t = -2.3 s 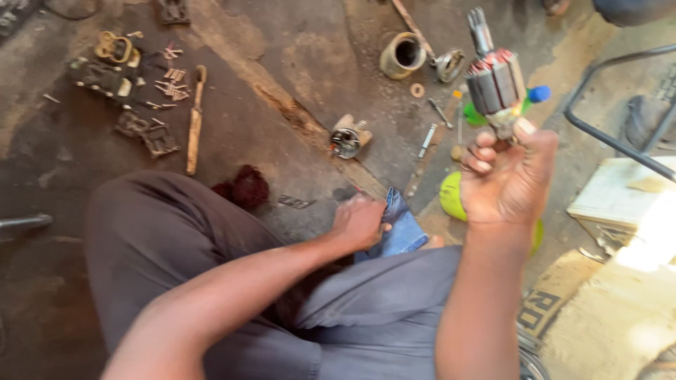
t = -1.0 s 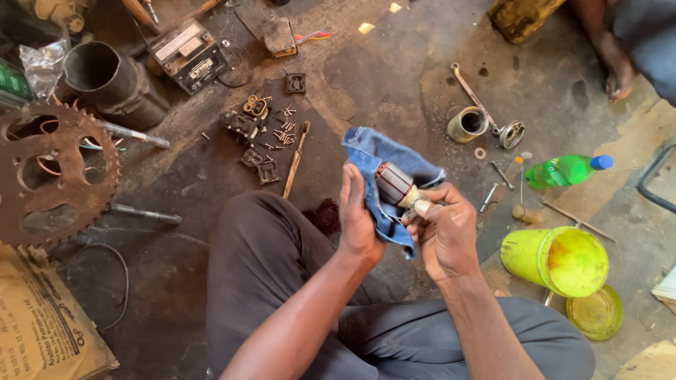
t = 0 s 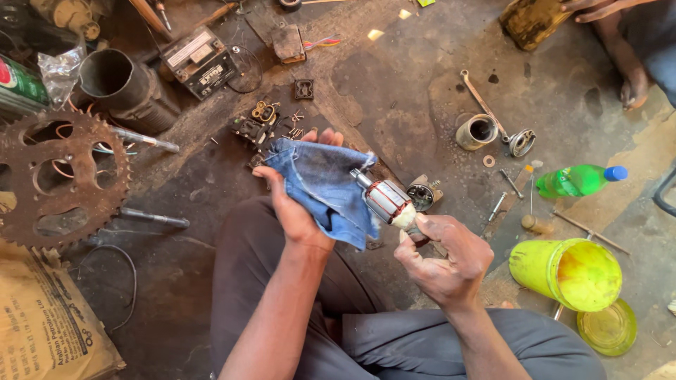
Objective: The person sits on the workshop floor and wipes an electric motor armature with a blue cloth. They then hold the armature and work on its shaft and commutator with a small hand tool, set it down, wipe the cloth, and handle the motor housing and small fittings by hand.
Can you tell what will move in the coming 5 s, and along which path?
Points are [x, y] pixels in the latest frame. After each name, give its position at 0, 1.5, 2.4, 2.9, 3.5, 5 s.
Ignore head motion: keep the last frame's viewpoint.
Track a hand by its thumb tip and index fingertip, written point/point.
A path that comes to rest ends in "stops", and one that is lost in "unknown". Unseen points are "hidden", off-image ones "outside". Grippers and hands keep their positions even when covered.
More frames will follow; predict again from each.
electric motor armature: [388, 201] [407, 218] [401, 257] [413, 261] [413, 256] [408, 244]
blue denim cloth: [325, 188] [390, 218] [386, 248] [367, 232] [389, 250] [393, 246]
small piece of sandpaper: [418, 232] [430, 229] [421, 266] [424, 264] [428, 262] [467, 245]
left hand: [255, 170]/[316, 134] [386, 242]/[407, 196] [374, 259]/[383, 247] [400, 240]/[395, 240] [394, 252]/[399, 241] [403, 259]/[404, 229]
right hand: [405, 236]/[421, 221] [424, 233]/[430, 223] [418, 273]/[420, 258] [424, 264]/[425, 259] [420, 268]/[428, 259] [492, 240]/[467, 237]

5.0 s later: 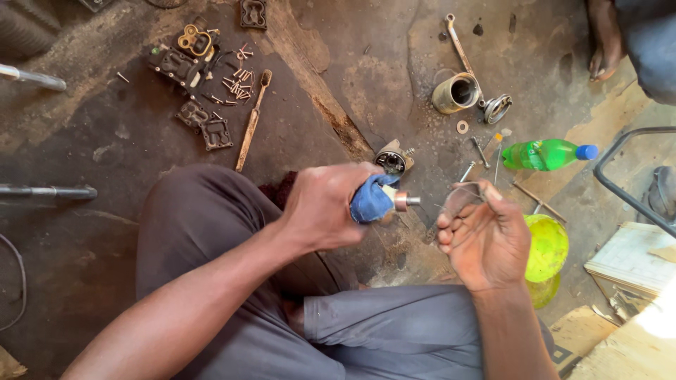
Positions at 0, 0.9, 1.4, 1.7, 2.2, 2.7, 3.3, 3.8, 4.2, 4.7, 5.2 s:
electric motor armature: [389, 197] [386, 223] [391, 225] [389, 225] [379, 228] [376, 229] [366, 237] [369, 236] [371, 228] stops
blue denim cloth: [368, 199] [367, 219] [373, 218] [376, 227] [365, 228] [362, 227] [321, 250] [321, 250] [316, 248] [337, 238] [320, 252]
small piece of sandpaper: [462, 198] [406, 220] [413, 213] [408, 232] [403, 232] [393, 232] [395, 247] [396, 245] [396, 233] stops
left hand: [381, 217]/[385, 177] [357, 233]/[379, 201] [372, 244]/[398, 213] [368, 241]/[379, 206] [356, 245]/[372, 206] [348, 239]/[367, 205] [354, 276]/[366, 223] [360, 271]/[363, 233] [365, 263]/[363, 229] [361, 252]/[369, 205] [369, 261]/[367, 214]
right hand: [497, 192]/[462, 188] [415, 211]/[403, 221] [428, 209]/[401, 215] [412, 220]/[403, 216] [397, 243]/[402, 230] [389, 243]/[393, 231] [390, 258]/[395, 239] [389, 253]/[393, 237] [390, 245]/[393, 227] [393, 231]/[396, 225] [393, 236]/[397, 228]

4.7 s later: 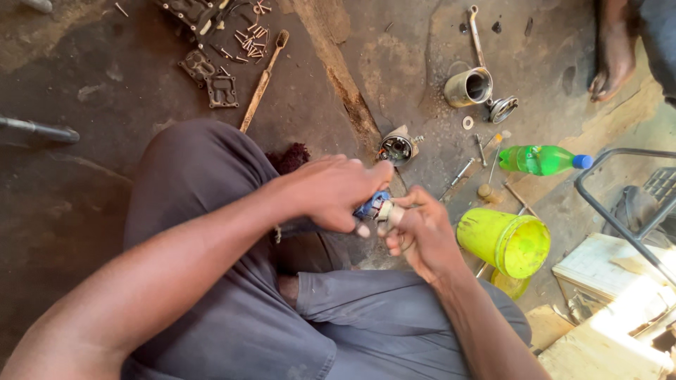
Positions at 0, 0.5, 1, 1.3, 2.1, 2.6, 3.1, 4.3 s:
electric motor armature: [381, 210] [379, 209] [387, 204] [387, 197] [390, 208] [395, 220] [381, 222] hidden
blue denim cloth: [338, 215] [320, 227] [375, 202] [376, 197] [313, 160] [311, 163] [298, 186] [322, 163]
small piece of sandpaper: [398, 216] [400, 215] [403, 213] [417, 199] hidden hidden hidden hidden
left hand: [361, 232]/[374, 186] [369, 241]/[372, 194] [352, 216]/[379, 178] [362, 210]/[383, 172] [389, 193]/[397, 190] [389, 205]/[407, 202] [368, 211]/[388, 204] [393, 202]/[401, 198]
right hand: [396, 214]/[398, 209] [396, 219]/[400, 211] [410, 197]/[402, 203] [430, 189]/[416, 200] [421, 197]/[396, 212] [396, 234]/[390, 232] [365, 232]/[385, 227] [380, 205]/[389, 198]

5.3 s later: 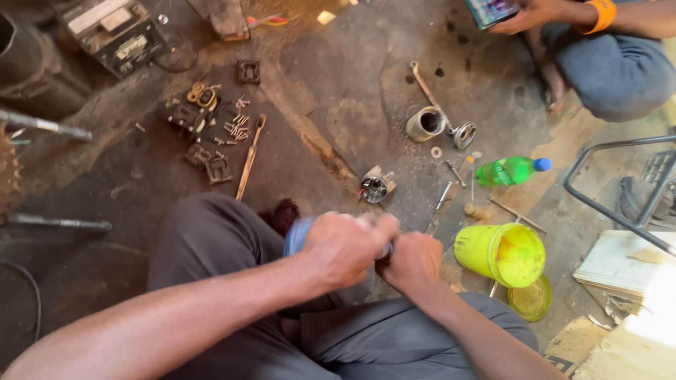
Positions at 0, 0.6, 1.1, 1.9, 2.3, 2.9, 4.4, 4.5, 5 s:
electric motor armature: [382, 251] [367, 237] [351, 188] [347, 201] [359, 206] [360, 223] [357, 245] stops
blue denim cloth: [302, 236] [322, 288] [351, 245] [352, 233] [378, 238] [439, 230] [387, 240] [414, 230] [374, 235]
small piece of sandpaper: hidden [399, 239] hidden hidden hidden [379, 252] hidden hidden hidden
left hand: [366, 257]/[378, 235] [354, 255]/[359, 227] [375, 212]/[350, 190] [351, 188]/[364, 189] [361, 198]/[363, 190] [366, 196]/[373, 190] [376, 264]/[359, 187] [381, 276]/[357, 185] [375, 267]/[346, 177]
right hand: [383, 258]/[394, 253] [392, 244]/[404, 231] [355, 262]/[354, 238] [360, 259]/[361, 243] [377, 247]/[395, 251] [454, 230]/[450, 226] [393, 255]/[394, 233] [419, 242]/[421, 224] [373, 256]/[375, 231]

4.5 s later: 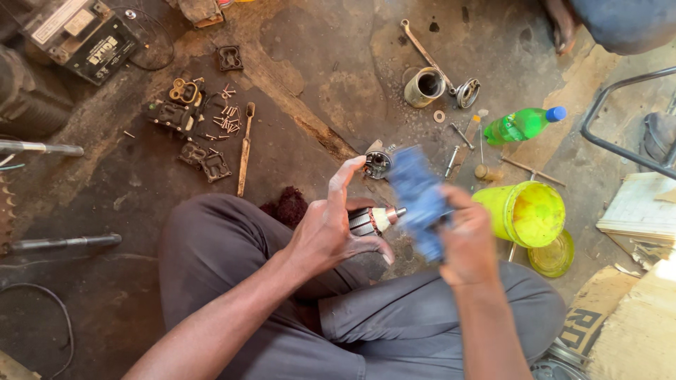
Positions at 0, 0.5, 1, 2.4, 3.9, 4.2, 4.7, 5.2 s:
electric motor armature: [363, 223] [358, 221] [363, 220] [371, 228] [369, 244] [364, 232] [366, 225] [362, 229]
blue denim cloth: [420, 201] [380, 210] [388, 212] [405, 219] [407, 236] [427, 229] [426, 224] [466, 204]
left hand: [391, 252]/[355, 161] [384, 243]/[342, 155] [390, 259]/[339, 143] [392, 265]/[384, 191] [392, 277]/[366, 204] [390, 264]/[358, 203] [379, 239]/[359, 220] [397, 269]/[331, 201]
right hand: [427, 212]/[427, 193] [382, 232]/[381, 206] [384, 220]/[381, 210] [402, 208]/[399, 203] [397, 249]/[403, 238] [423, 234]/[426, 227] [415, 243]/[401, 220] [453, 213]/[458, 201]

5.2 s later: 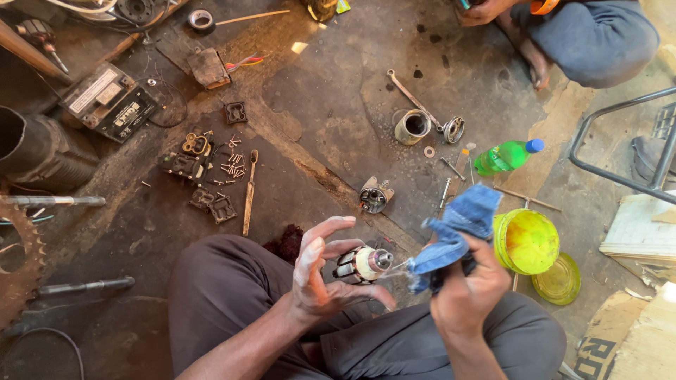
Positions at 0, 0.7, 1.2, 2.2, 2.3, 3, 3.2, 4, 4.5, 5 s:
electric motor armature: [354, 266] [360, 269] [362, 263] [356, 258] [358, 261] [357, 257] [357, 260] [334, 237] [317, 219] [336, 228]
blue denim cloth: [454, 237] [407, 252] [406, 252] [423, 235] [405, 244] [439, 250] [427, 248] [428, 246] [343, 261] [343, 261]
left hand: [391, 304]/[321, 242] [389, 297]/[350, 247] [388, 291]/[376, 246] [392, 287]/[335, 189] [389, 296]/[326, 182] [382, 283]/[325, 174] [387, 292]/[334, 182] [361, 246]/[317, 179] [337, 219]/[333, 204] [358, 241]/[343, 208]
right hand: [443, 246]/[446, 235] [409, 268]/[410, 254] [418, 253]/[407, 248] [423, 252]/[416, 224] [414, 259]/[404, 233] [458, 235]/[451, 241] [449, 228]/[439, 238] [407, 242]/[404, 235] [408, 220]/[416, 206] [469, 176]/[477, 170]

